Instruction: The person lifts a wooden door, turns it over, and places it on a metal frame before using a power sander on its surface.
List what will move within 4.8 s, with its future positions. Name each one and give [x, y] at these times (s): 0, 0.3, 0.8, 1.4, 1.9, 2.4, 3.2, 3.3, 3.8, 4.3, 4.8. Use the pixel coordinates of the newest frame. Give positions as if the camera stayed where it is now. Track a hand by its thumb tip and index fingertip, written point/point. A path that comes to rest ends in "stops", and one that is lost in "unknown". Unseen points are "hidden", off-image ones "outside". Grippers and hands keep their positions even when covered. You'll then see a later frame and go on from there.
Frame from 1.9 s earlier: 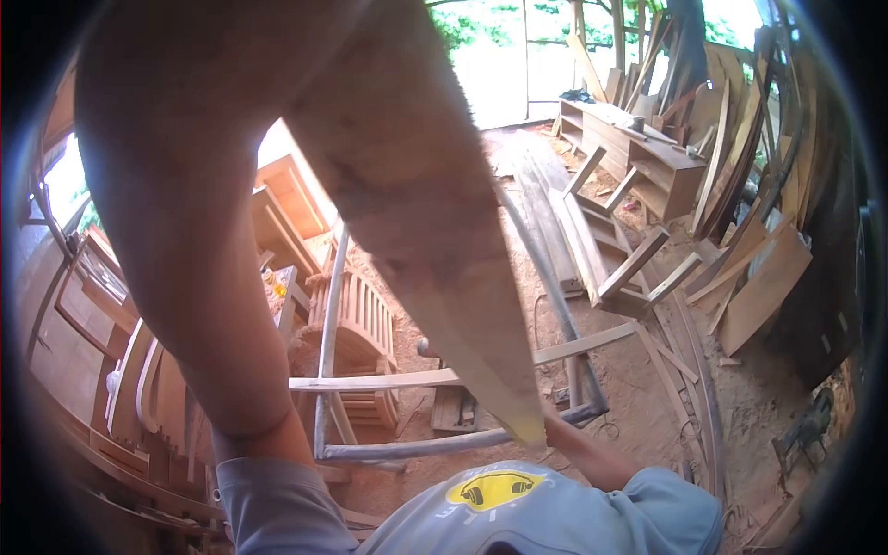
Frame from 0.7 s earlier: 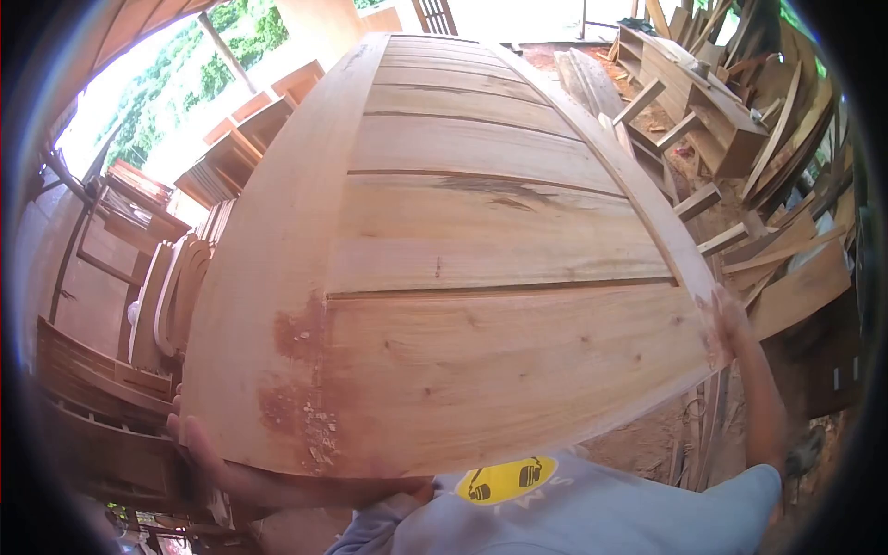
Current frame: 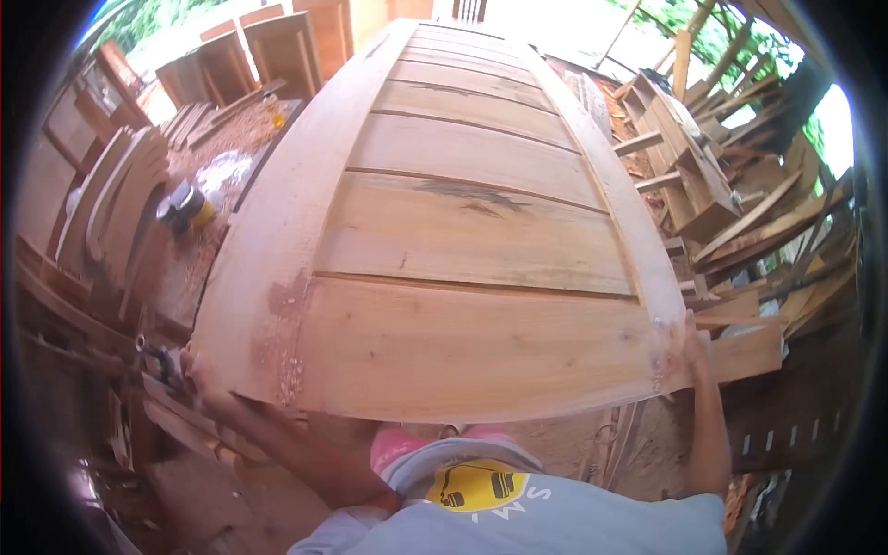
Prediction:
wooden panel door: [458, 160] [439, 180] [447, 186] [438, 192] [437, 186] [459, 196] [472, 211] [475, 205] [467, 197] [392, 149] [392, 149]
left hand: [188, 362]/[180, 356] [253, 381]/[249, 368] [271, 388]/[277, 369] [271, 378]/[287, 364] [257, 371]/[276, 361] [260, 365]/[272, 358] [256, 359]/[275, 354] [257, 361]/[278, 357] [308, 392]/[296, 394] [555, 363]/[544, 346] [558, 359]/[547, 347]
right hand: [679, 316]/[675, 323] [623, 354]/[625, 365] [594, 360]/[602, 373] [599, 353]/[598, 370] [589, 360]/[589, 381] [588, 363]/[587, 383] [586, 369]/[588, 380] [585, 381]/[588, 390] [561, 498]/[556, 508] [612, 487]/[602, 493] [616, 502]/[608, 508]

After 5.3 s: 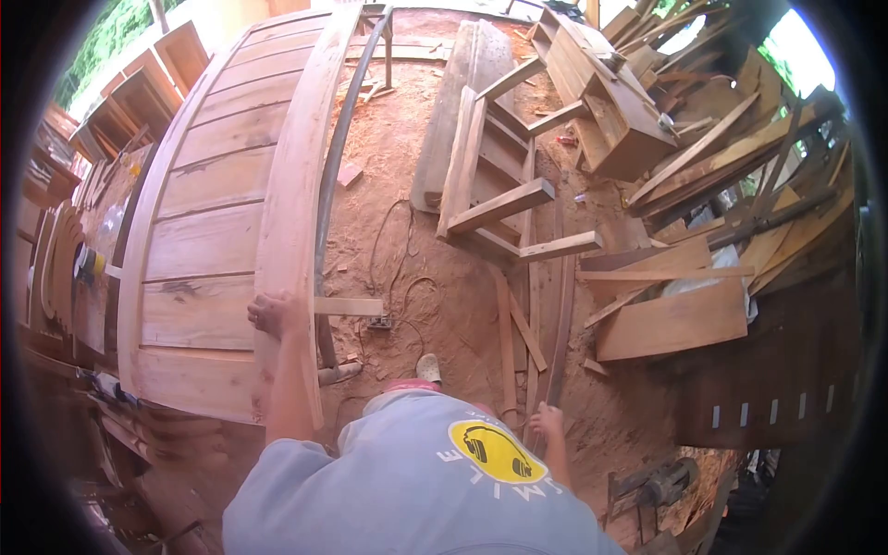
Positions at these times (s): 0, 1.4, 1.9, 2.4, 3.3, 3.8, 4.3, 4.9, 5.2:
wooden panel door: [222, 173] [222, 173] [222, 173] [222, 173] [222, 173] [289, 22] [286, 17] [275, 35] [277, 32]
left hand: [276, 296]/[262, 298] [273, 150]/[257, 151] [304, 112]/[289, 112] [358, 31]/[350, 28] [386, 17]/[378, 20] [384, 14]/[377, 22] [384, 16]/[379, 22] [374, 21]/[377, 27] [374, 23]/[377, 29]
right hand: [541, 403]/[535, 412] [446, 165]/[453, 176] [450, 146]/[458, 155] [462, 83]/[465, 91] [396, 4]/[396, 8] [347, 3]/[354, 9] [327, 11]/[333, 19] [309, 14]/[313, 25] [310, 13]/[313, 24]

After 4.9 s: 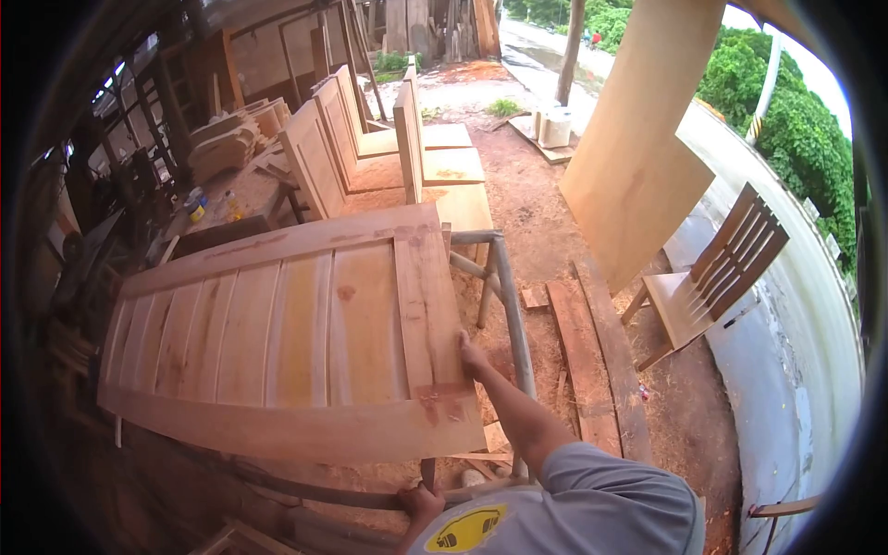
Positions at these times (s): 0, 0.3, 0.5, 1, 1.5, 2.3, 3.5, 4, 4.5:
wooden panel door: [250, 333] [249, 335] [246, 333] [243, 342] [243, 351] [234, 356] [235, 369] [242, 359] [256, 361]
thin wooden support slat: [427, 472] [427, 474] [427, 471] [448, 239] [450, 245] [448, 246] [440, 237] [447, 242] [449, 256]
left hand: [439, 485]/[426, 492] [438, 486]/[427, 491] [437, 484]/[426, 490] [438, 491]/[425, 494] [429, 503]/[415, 506] [440, 504]/[425, 508] [441, 513]/[427, 504] [436, 505]/[425, 505] [439, 527]/[438, 535]
right hand: [462, 330]/[462, 346] [459, 332]/[462, 346] [460, 333]/[461, 347] [457, 360]/[454, 376] [453, 377]/[449, 394] [451, 377]/[449, 392] [445, 386]/[449, 401] [451, 391]/[458, 410] [624, 368]/[621, 376]

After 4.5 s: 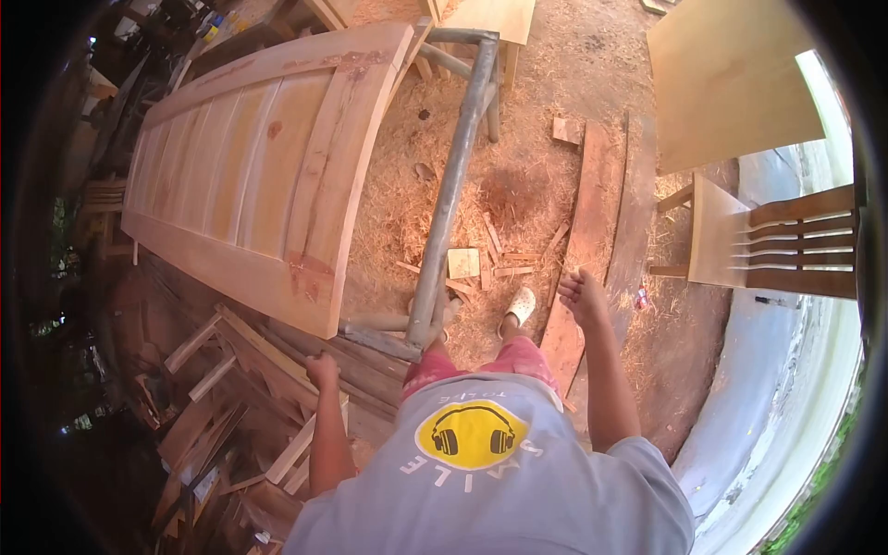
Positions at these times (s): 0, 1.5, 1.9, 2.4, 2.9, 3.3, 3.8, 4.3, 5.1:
wooden panel door: [222, 166] [222, 166] [237, 175] [237, 175] [207, 165] [209, 163] [220, 168] [239, 162] [239, 164]
left hand: [321, 348]/[322, 355] [357, 300]/[366, 304] [311, 332]/[335, 334] [297, 329]/[323, 329] [290, 336]/[311, 349] [288, 338]/[319, 351] [325, 353]/[344, 371] [309, 343]/[334, 341] [307, 344]/[333, 337]
right hand: [581, 269]/[572, 277] [496, 54]/[503, 58] [325, 91]/[337, 98] [325, 72]/[343, 70] [362, 39]/[384, 42] [367, 37]/[390, 40] [387, 37]/[412, 43] [378, 31]/[406, 36] [389, 36]/[409, 41]

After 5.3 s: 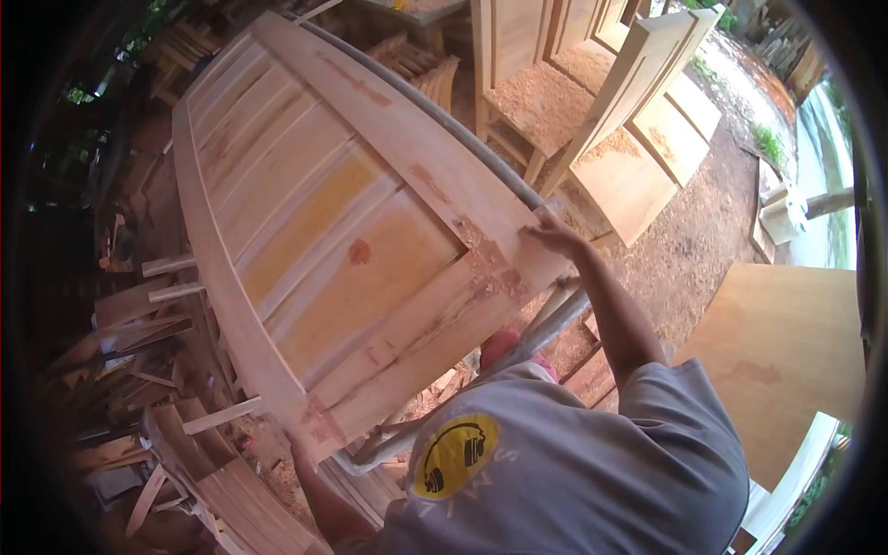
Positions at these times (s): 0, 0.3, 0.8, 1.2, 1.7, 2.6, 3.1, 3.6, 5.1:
wooden panel door: [298, 180] [292, 197] [277, 189] [289, 190] [279, 109] stops
left hand: [283, 423]/[304, 418] [286, 427]/[304, 421] [293, 427]/[297, 440] [334, 457]/[325, 467] [487, 495]/[496, 502] [381, 539]/[391, 540] [360, 517]/[369, 522] [262, 465]/[268, 468] [168, 268]/[173, 273]
right hand: [524, 226]/[532, 223] [524, 227]/[531, 225] [522, 209]/[537, 218] [520, 206]/[541, 216] [515, 230]/[530, 218] [300, 387]/[302, 377] [299, 389]/[300, 380] [301, 388]/[304, 391] [180, 160]/[184, 167]

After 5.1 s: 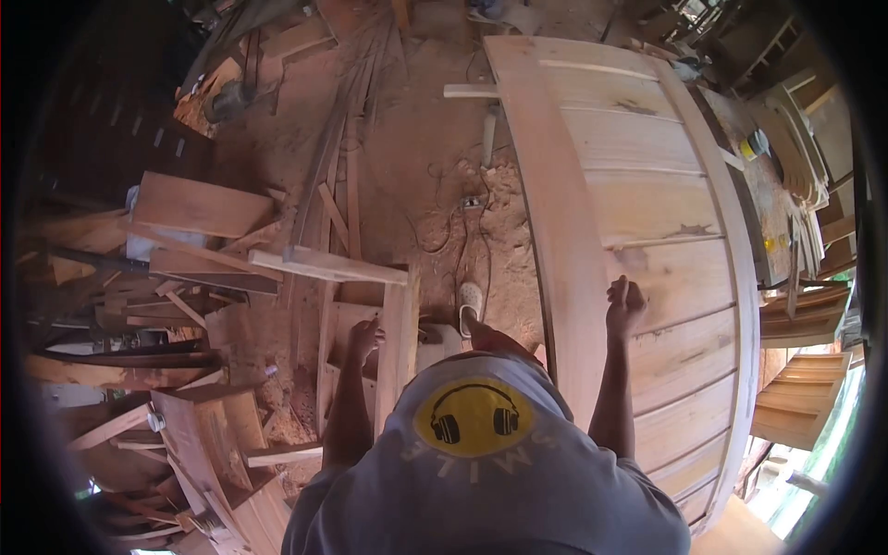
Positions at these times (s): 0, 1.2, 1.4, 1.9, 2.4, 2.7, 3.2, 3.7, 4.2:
left hand: [377, 319]/[380, 329] [310, 131]/[306, 140] [312, 97]/[310, 106] [406, 33]/[400, 36] [535, 1]/[532, 3] [594, 27]/[592, 28] [675, 51]/[675, 54] [713, 67]/[712, 71] [715, 69]/[710, 69]
right hand: [623, 276]/[612, 286] [530, 41]/[546, 46] [536, 41]/[558, 50] [551, 46]/[564, 55] [557, 52]/[563, 56] [556, 65]/[554, 67] [606, 34]/[600, 34] [575, 38]/[570, 39] [561, 34]/[558, 32]

